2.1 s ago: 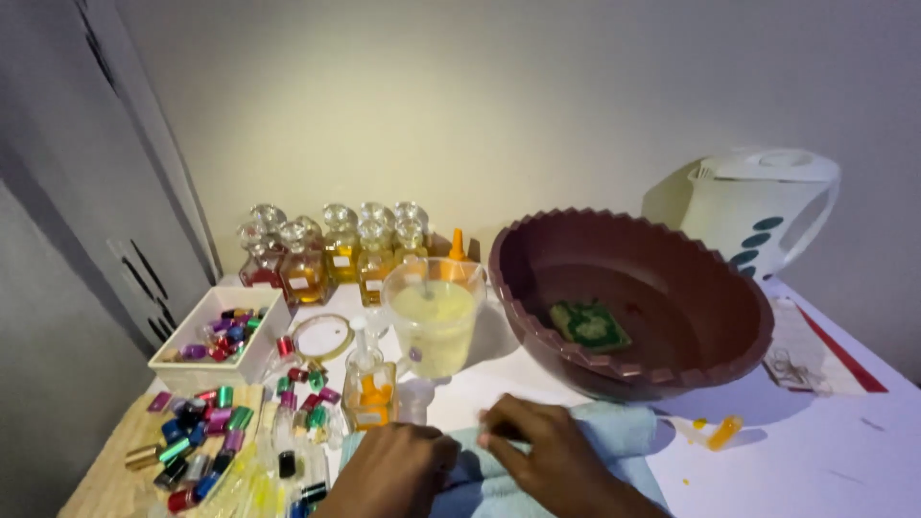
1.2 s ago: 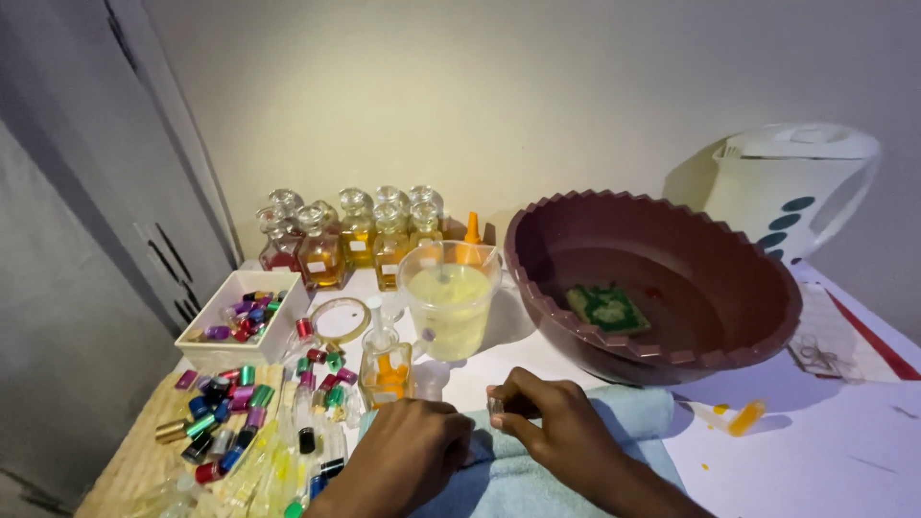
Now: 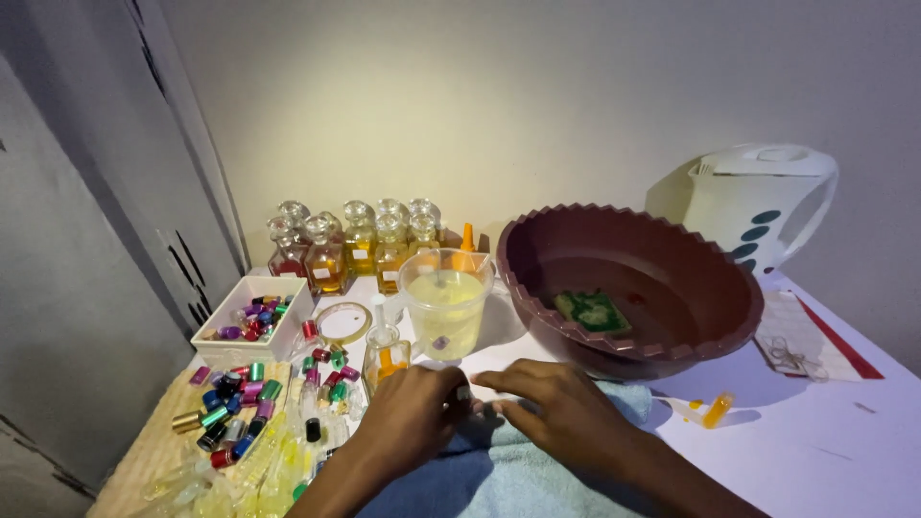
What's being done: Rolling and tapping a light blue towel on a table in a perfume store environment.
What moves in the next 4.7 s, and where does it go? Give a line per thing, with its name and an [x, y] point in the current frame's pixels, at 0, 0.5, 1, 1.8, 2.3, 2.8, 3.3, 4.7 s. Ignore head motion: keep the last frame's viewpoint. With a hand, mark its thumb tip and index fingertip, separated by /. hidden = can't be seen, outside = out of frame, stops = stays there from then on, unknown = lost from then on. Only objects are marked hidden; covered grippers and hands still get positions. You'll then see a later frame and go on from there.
light blue towel: [518, 460] [518, 460] [487, 440] [482, 422] [486, 431] [482, 419] [484, 414] [486, 413]
small clear glass vial: [469, 397] [467, 422] hidden hidden hidden hidden hidden hidden
left hand: [473, 406]/[462, 401] [478, 406]/[449, 430] [471, 374]/[472, 391] [455, 375]/[474, 393] [469, 386]/[449, 417] [454, 373]/[471, 392] [442, 361]/[448, 368] [454, 370]/[441, 409]
right hand: [499, 406]/[473, 380] [522, 492]/[503, 489] [498, 392]/[490, 387] [490, 391]/[466, 371] [499, 392]/[490, 390] [492, 389]/[482, 378] [489, 372]/[491, 378] [470, 404]/[460, 385]

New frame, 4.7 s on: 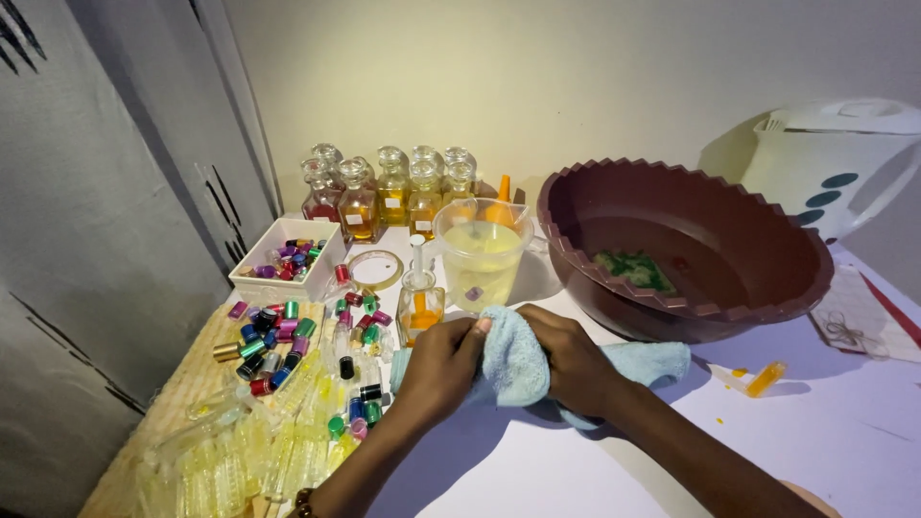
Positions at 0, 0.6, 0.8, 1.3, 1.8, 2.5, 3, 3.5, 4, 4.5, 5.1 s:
left hand: [486, 321]/[470, 359] [483, 331]/[468, 367] [487, 333]/[467, 369] [485, 341]/[491, 327] [499, 362]/[490, 368] [493, 349]/[499, 366] [498, 340]/[500, 355] [487, 341]/[491, 355] [487, 345]/[493, 351] [491, 353]/[491, 365] [473, 331]/[485, 344]
right hand: [502, 355]/[493, 335] [500, 366]/[489, 330] [503, 367]/[490, 341] [514, 352]/[499, 337] [508, 351]/[502, 339] [512, 358]/[503, 347] [524, 349]/[510, 332] [524, 363]/[506, 339] [525, 352]/[525, 344] [516, 362]/[502, 344] [511, 352]/[522, 345]

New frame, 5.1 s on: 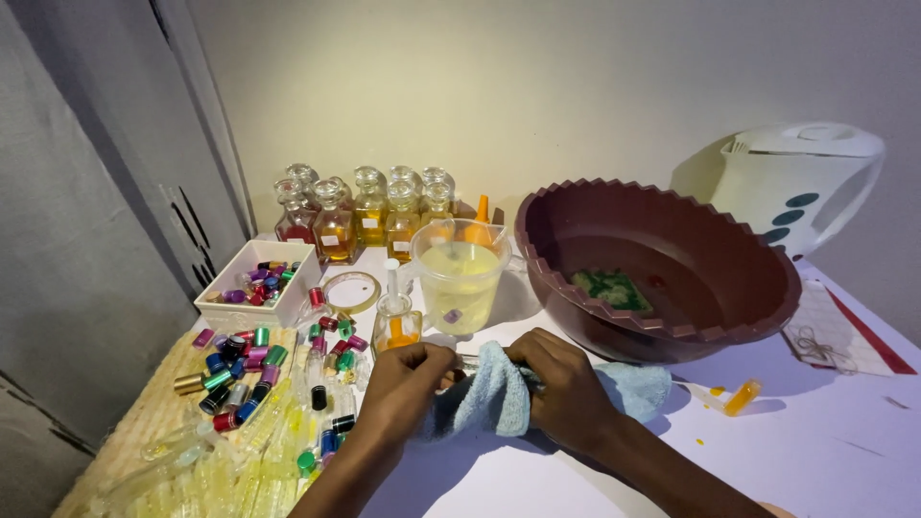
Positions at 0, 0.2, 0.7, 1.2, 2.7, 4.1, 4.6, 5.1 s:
left hand: [454, 355]/[467, 367] [470, 375]/[472, 387] [467, 375]/[463, 391] [454, 349]/[467, 363] [470, 391]/[463, 405] [472, 385]/[483, 385] [466, 368]/[475, 369] [467, 366]/[472, 356]
right hand: [494, 376]/[505, 368] [493, 381]/[486, 368] [488, 387]/[475, 359] [492, 378]/[481, 347] [497, 383]/[473, 365] [493, 381]/[468, 361] [495, 387]/[465, 352] [504, 380]/[523, 364]

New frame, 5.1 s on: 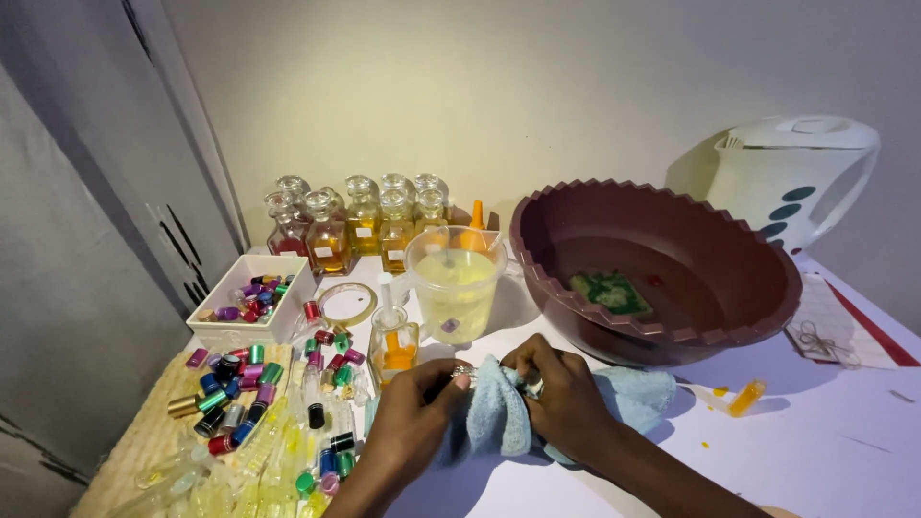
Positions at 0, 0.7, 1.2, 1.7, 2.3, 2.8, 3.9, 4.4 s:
light blue towel: [501, 411] [499, 409] [495, 403] [493, 409] [511, 414] [517, 424] stops
left hand: [467, 379]/[472, 369] [471, 390]/[485, 374] [461, 392]/[473, 353] [449, 397]/[457, 366] [482, 403]/[487, 359] [481, 424]/[488, 395] [476, 396]/[467, 398] [491, 397]/[495, 372]
right hand: [505, 392]/[523, 376] [496, 379]/[479, 363] [507, 400]/[475, 363] [514, 395]/[482, 371] [516, 404]/[486, 368] [488, 420]/[497, 394] [501, 400]/[489, 370] [496, 405]/[507, 381]

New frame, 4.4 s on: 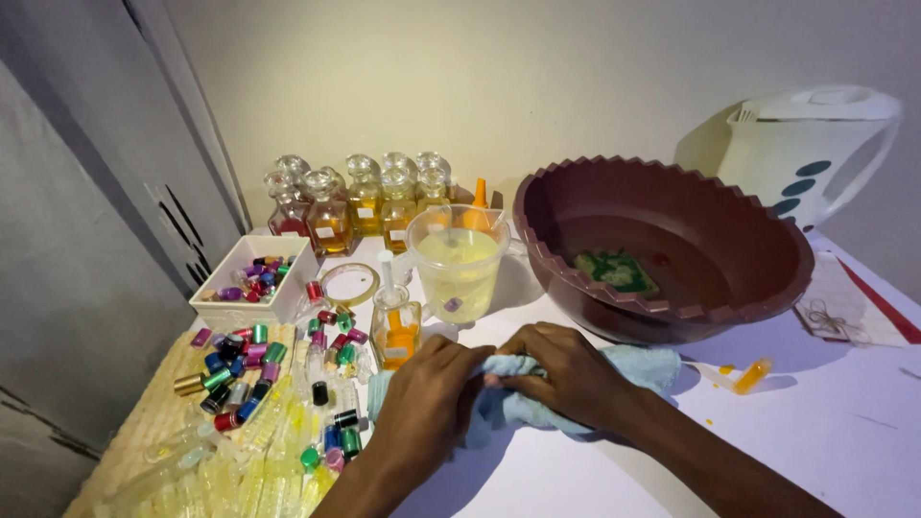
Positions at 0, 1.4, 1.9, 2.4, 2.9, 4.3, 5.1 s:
left hand: [490, 375]/[495, 350] [478, 374]/[467, 375] [476, 378]/[470, 374] [467, 385]/[487, 344] [476, 381]/[480, 369] [477, 381]/[477, 357] [484, 380]/[480, 361]
right hand: [496, 383]/[507, 359] [506, 371]/[515, 368] [500, 378]/[509, 364] [496, 390]/[492, 340] [502, 381]/[489, 353] [521, 345]/[513, 329] [515, 381]/[496, 355]

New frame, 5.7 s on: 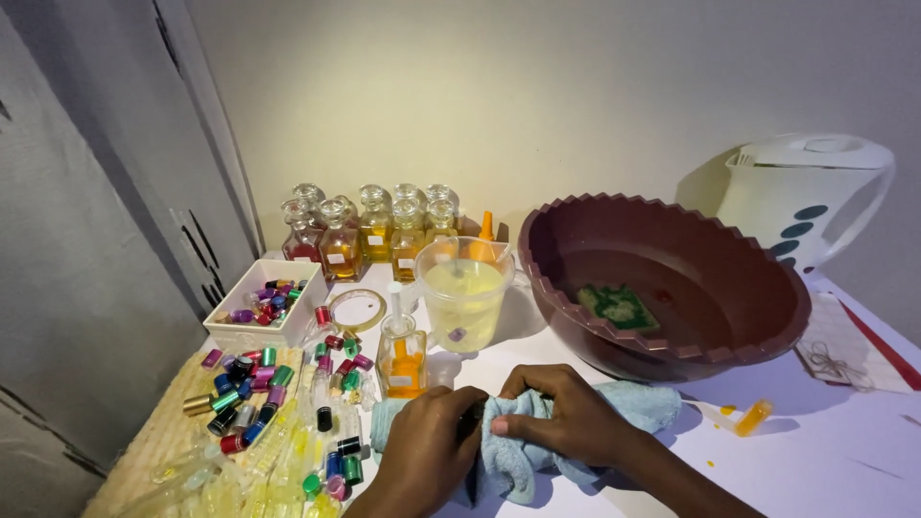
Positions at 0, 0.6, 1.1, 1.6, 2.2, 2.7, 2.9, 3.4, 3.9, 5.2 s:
small clear glass vial: [480, 401] [483, 404] [481, 401] [480, 396] [483, 394] [480, 391] [482, 393] [480, 392] hidden [509, 369]
left hand: [484, 424]/[489, 404] [498, 412]/[482, 422] [498, 405]/[475, 425] [482, 394]/[476, 414] [483, 392]/[475, 411] [486, 398]/[485, 401] [490, 398]/[487, 401] [490, 399]/[483, 405] [489, 388]/[468, 425] [518, 473]/[512, 425]
right hand: [494, 426]/[507, 405] [504, 423]/[507, 411] [507, 434]/[533, 421] [502, 401]/[551, 407] [499, 407]/[547, 408] [503, 410]/[512, 416] [497, 408]/[539, 414] [504, 397]/[540, 415] [497, 406]/[533, 424] [498, 382]/[506, 356]

